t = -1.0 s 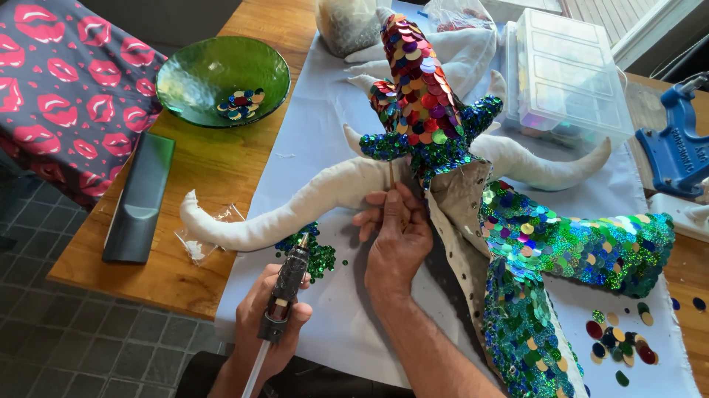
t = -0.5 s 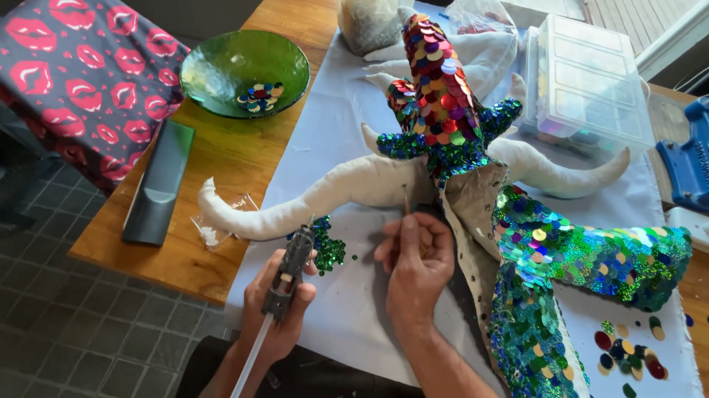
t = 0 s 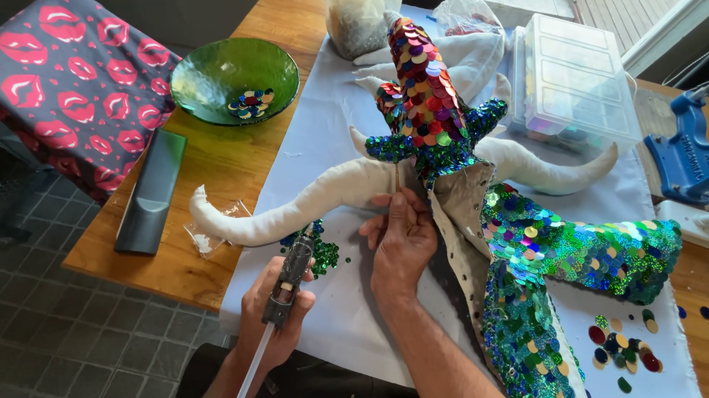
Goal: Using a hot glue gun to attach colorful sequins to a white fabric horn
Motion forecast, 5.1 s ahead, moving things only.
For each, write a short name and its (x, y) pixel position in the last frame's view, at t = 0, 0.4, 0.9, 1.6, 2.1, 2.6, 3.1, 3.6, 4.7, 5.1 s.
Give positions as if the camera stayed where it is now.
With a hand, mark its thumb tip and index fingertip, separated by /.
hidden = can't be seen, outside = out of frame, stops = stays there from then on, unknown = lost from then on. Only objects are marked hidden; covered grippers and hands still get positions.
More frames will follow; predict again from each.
black hot glue gun: (288, 283) (290, 284) (289, 284) (291, 284) (291, 283) (287, 284) (375, 147) (379, 135) (380, 129) (384, 134)
thin wooden toothpick: (397, 180) (394, 176) (395, 175) (399, 179) (400, 185) (399, 180) (397, 175) (397, 180) (386, 192) (395, 189)
left hand: (309, 293)/(311, 269) (310, 293)/(310, 268) (310, 295)/(310, 269) (312, 295)/(312, 269) (311, 295)/(311, 269) (308, 293)/(309, 277) (371, 161)/(365, 146) (395, 164)/(379, 140) (387, 166)/(378, 136) (385, 163)/(381, 138)
right hand: (401, 197)/(397, 194) (399, 191)/(394, 189) (408, 189)/(392, 182) (415, 192)/(394, 184) (414, 199)/(392, 190) (411, 190)/(388, 185) (409, 191)/(391, 182) (414, 195)/(390, 186) (390, 208)/(379, 206) (401, 206)/(382, 203)

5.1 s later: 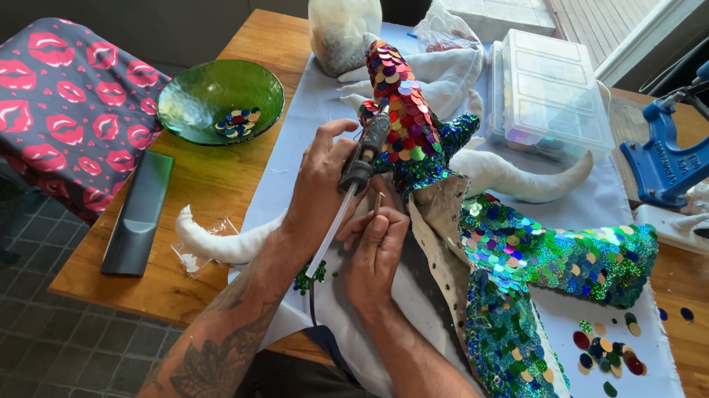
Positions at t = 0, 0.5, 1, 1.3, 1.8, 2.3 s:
black hot glue gun: (366, 150) (347, 157) (309, 169) (301, 176) (356, 152) (357, 156)
thin wooden toothpick: (378, 203) (381, 209) (377, 213) (377, 207) (384, 209) (383, 235)
left hand: (368, 178)/(362, 155) (357, 185)/(350, 159) (329, 182)/(329, 175) (321, 190)/(321, 183) (367, 175)/(352, 151) (367, 176)/(352, 157)
right hand: (383, 220)/(366, 217) (385, 226)/(366, 223) (385, 232)/(364, 230) (381, 223)/(364, 223) (388, 222)/(368, 220) (385, 253)/(374, 249)

